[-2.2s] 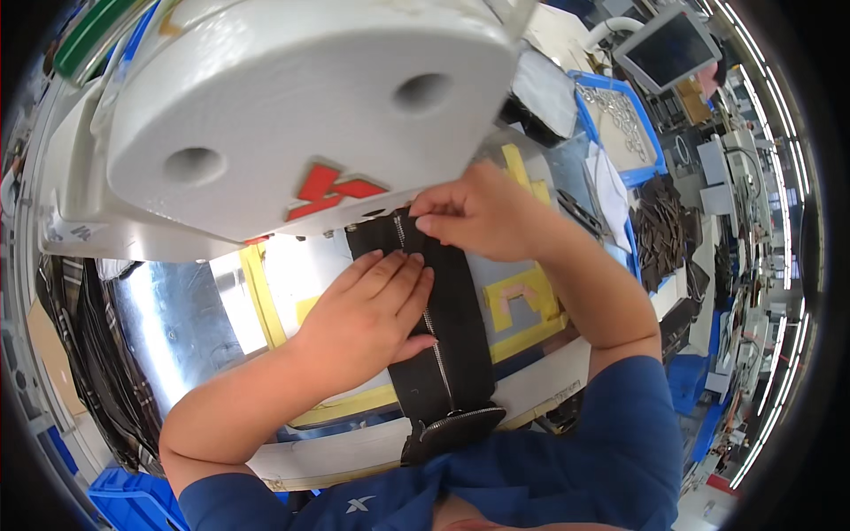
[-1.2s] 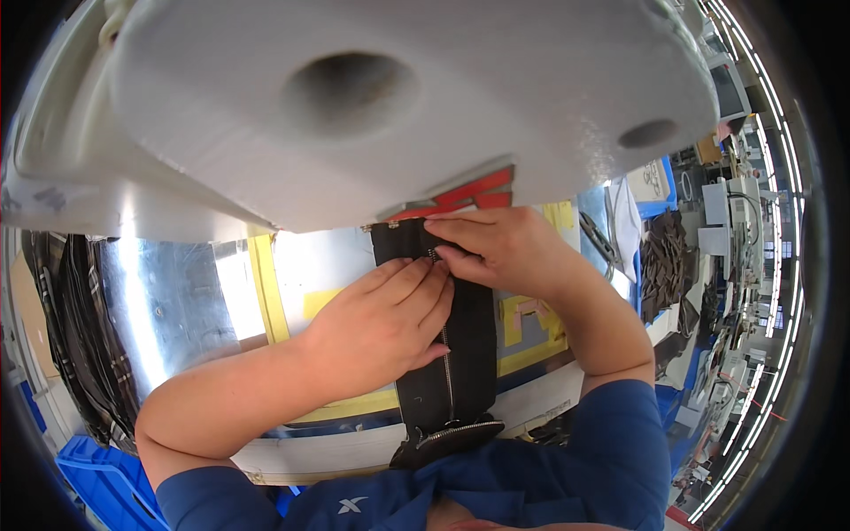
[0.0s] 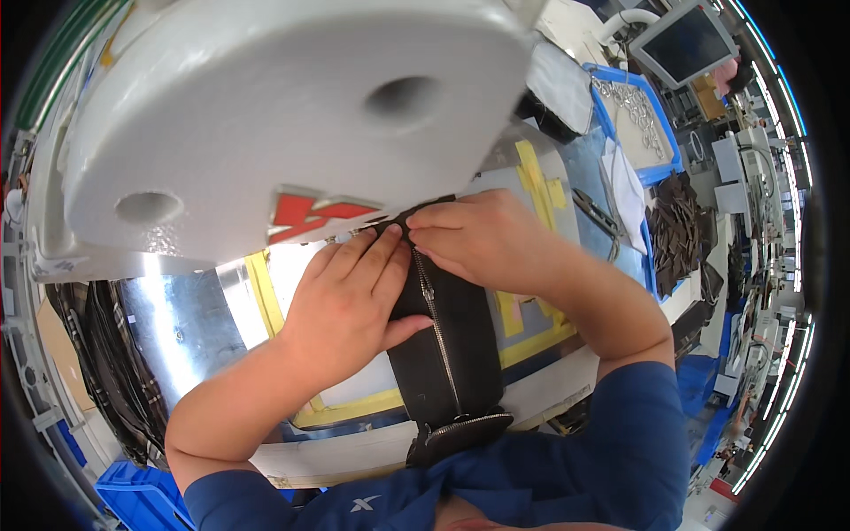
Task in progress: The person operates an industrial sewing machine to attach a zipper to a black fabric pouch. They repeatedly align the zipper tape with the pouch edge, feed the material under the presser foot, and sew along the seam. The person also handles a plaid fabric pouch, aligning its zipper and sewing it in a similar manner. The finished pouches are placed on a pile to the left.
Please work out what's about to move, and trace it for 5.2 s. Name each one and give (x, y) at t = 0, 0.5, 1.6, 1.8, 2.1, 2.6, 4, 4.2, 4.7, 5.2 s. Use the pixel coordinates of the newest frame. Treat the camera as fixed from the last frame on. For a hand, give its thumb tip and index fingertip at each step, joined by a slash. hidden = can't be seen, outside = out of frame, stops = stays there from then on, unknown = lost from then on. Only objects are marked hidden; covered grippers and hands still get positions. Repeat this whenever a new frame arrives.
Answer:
black zippered fabric panel: (441, 332) (440, 337) (418, 345) (413, 347) (411, 348) (431, 334) (435, 331) (437, 333) (438, 339) (437, 342)
metal D-ring: hidden hidden hidden hidden hidden hidden (490, 192) (421, 229) (421, 246) (416, 236)
left hand: (417, 324)/(401, 247) (421, 330)/(397, 244) (416, 331)/(374, 250) (414, 334)/(370, 251) (412, 335)/(369, 249) (410, 345)/(390, 248) (418, 327)/(410, 266) (422, 326)/(413, 263) (423, 327)/(416, 261) (421, 326)/(409, 244)
right hand: (433, 256)/(424, 243) (446, 260)/(429, 243) (421, 257)/(399, 233) (419, 262)/(396, 238) (418, 264)/(395, 240) (438, 271)/(424, 250) (488, 182)/(468, 164) (424, 220)/(397, 205) (436, 237)/(435, 227) (429, 234)/(421, 224)

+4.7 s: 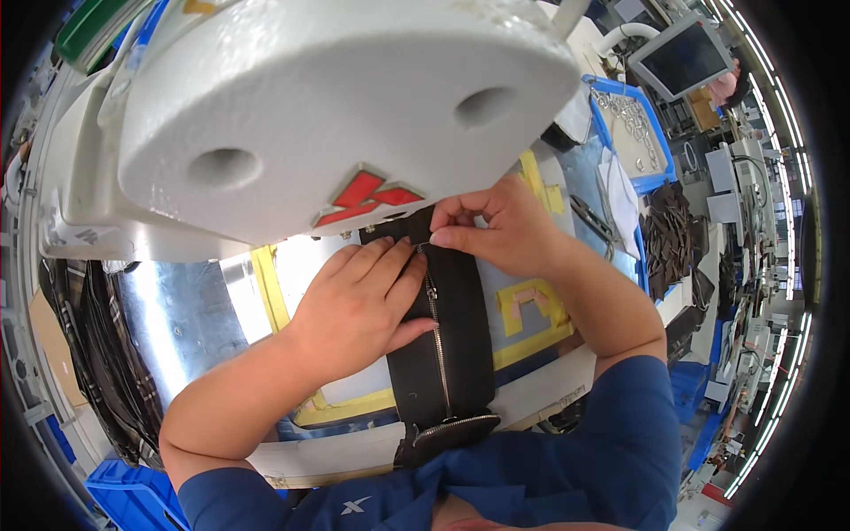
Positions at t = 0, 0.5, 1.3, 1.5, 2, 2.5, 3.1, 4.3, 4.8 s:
black zippered fabric panel: (440, 337) (437, 340) (436, 329) (438, 328) (438, 332) (437, 334) (436, 329) (400, 343) (403, 343)
left hand: (425, 325)/(420, 260) (423, 325)/(414, 244) (425, 330)/(413, 242) (426, 327)/(412, 239) (428, 332)/(410, 243) (431, 319)/(413, 236) (420, 314)/(409, 244) (399, 303)/(370, 248) (413, 314)/(376, 235)
right hand: (440, 237)/(440, 228) (434, 234)/(427, 224) (424, 216)/(427, 208) (435, 246)/(427, 223) (446, 262)/(429, 222) (443, 259)/(429, 222) (444, 250)/(429, 224) (413, 247)/(409, 236) (398, 279)/(406, 231)

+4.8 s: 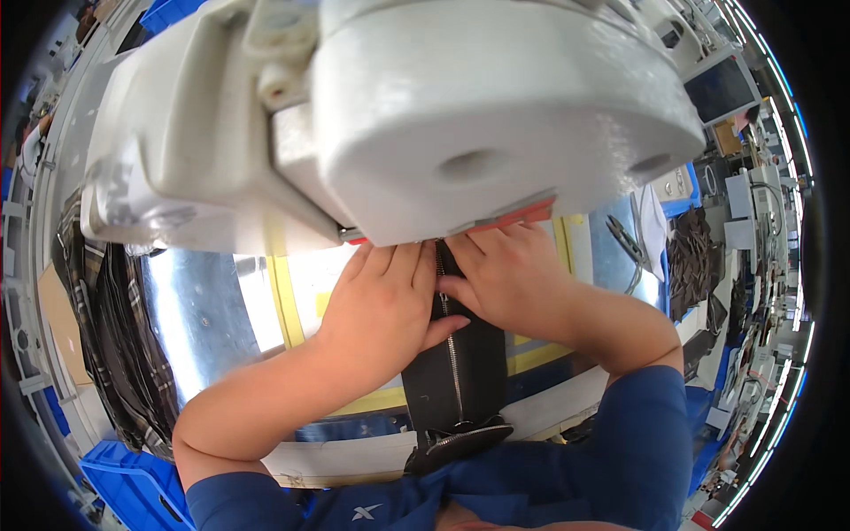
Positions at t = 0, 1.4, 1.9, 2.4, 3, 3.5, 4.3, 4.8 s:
black zippered fabric panel: (453, 349) (467, 352) (471, 350) (476, 365) (478, 410) stops
small black pouch with grey lining: hidden hidden hidden (611, 116) (612, 111) (431, 390) (452, 345) (449, 352)
left hand: (455, 321)/(426, 240) (442, 336)/(421, 237) (443, 334)/(421, 236) (421, 332)/(417, 231) (446, 328)/(438, 266) (429, 310)/(405, 244) (395, 298)/(400, 283) (401, 312)/(403, 296)
right hand: (443, 285)/(454, 238) (440, 306)/(449, 231) (440, 301)/(448, 226) (443, 333)/(452, 318) (588, 144)/(594, 134) (486, 332)/(511, 301) (457, 301)/(459, 291) (453, 311)/(454, 301)

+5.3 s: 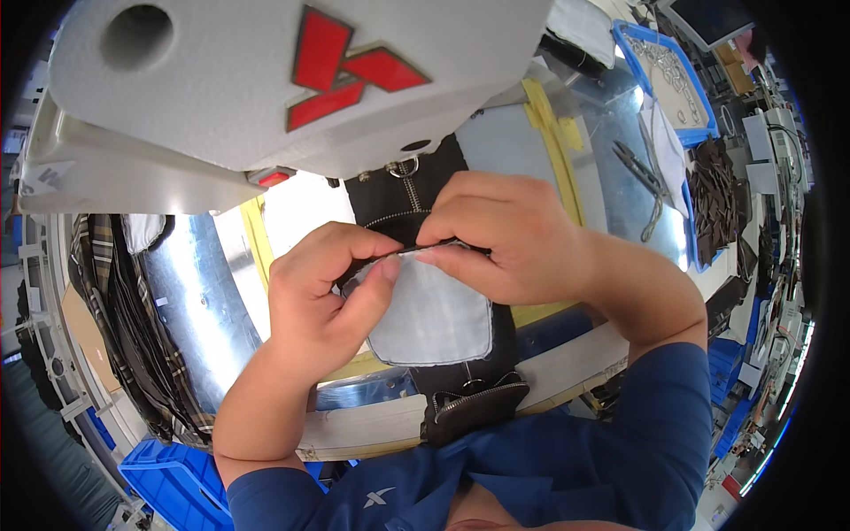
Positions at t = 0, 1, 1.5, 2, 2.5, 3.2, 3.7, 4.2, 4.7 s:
small black pouch with grey lining: (428, 303) (432, 308) (429, 304) (420, 245) (414, 234) (404, 234) (417, 228) (423, 226) (425, 220)
left hand: (388, 265)/(387, 250) (394, 265)/(391, 253) (387, 247)/(381, 242) (368, 178)/(357, 166) (352, 179)/(345, 157) (347, 174)/(334, 151) (355, 175)/(343, 149) (358, 179)/(351, 153) (361, 170)/(354, 150)
right hand: (434, 254)/(428, 240) (430, 255)/(430, 243) (421, 237)/(424, 229) (416, 161)/(433, 159) (412, 148)/(432, 150) (420, 148)/(418, 145) (423, 145)/(433, 139) (425, 144)/(442, 143) (428, 143)/(446, 139)

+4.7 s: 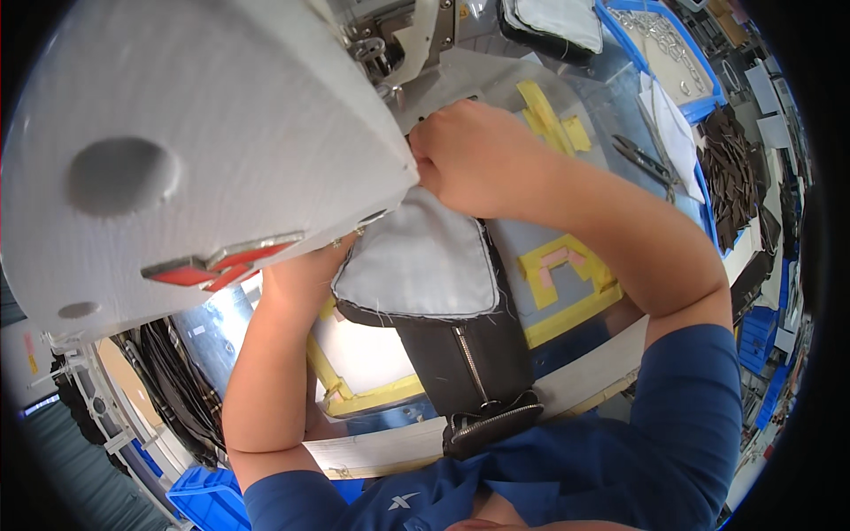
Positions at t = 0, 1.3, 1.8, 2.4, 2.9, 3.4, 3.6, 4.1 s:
small black pouch with grey lining: (418, 258) (444, 259) (430, 259) (428, 261) (425, 259) (434, 253) (441, 243) (430, 241)
left hand: (355, 208)/(344, 191) (414, 328)/(417, 264) (415, 331)/(405, 265) (412, 334)/(396, 271) (409, 334)/(391, 269) (423, 340)/(410, 266) (437, 339)/(431, 268) (435, 340)/(449, 292)
right hand: (416, 173)/(436, 163) (421, 170)/(430, 164) (423, 173)/(400, 164) (423, 183)/(397, 167) (408, 181)/(381, 160) (429, 162)/(413, 153) (440, 154)/(440, 151) (440, 162)/(440, 153)

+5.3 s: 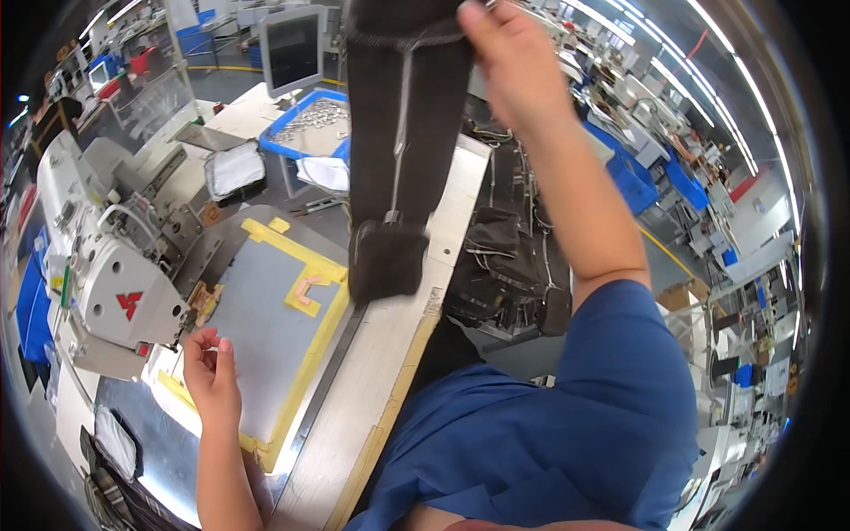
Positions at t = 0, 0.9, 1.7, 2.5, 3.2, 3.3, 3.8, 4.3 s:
black zippered fabric panel: (404, 139) (607, 217) hidden hidden hidden hidden hidden hidden
small black pouch with grey lining: (388, 263) (583, 303) hidden hidden hidden hidden hidden hidden
plaid and black zippered fabric panel: hidden hidden outside outside (247, 405) (289, 405) (262, 386) (238, 362)
left hand: (222, 341)/(213, 333) (229, 351)/(219, 338) (177, 527)/outside outside (223, 469)/(214, 454) (288, 445)/(281, 433) (232, 366)/(226, 348) (270, 385)/(254, 367)
right hand: (462, 4)/(447, 10) (637, 138)/(638, 147) (379, 199)/(378, 196) (351, 230)/(352, 230) (267, 371)/(276, 412) (259, 353)/(254, 392) (249, 363)/(231, 350) (228, 346)/(206, 332)

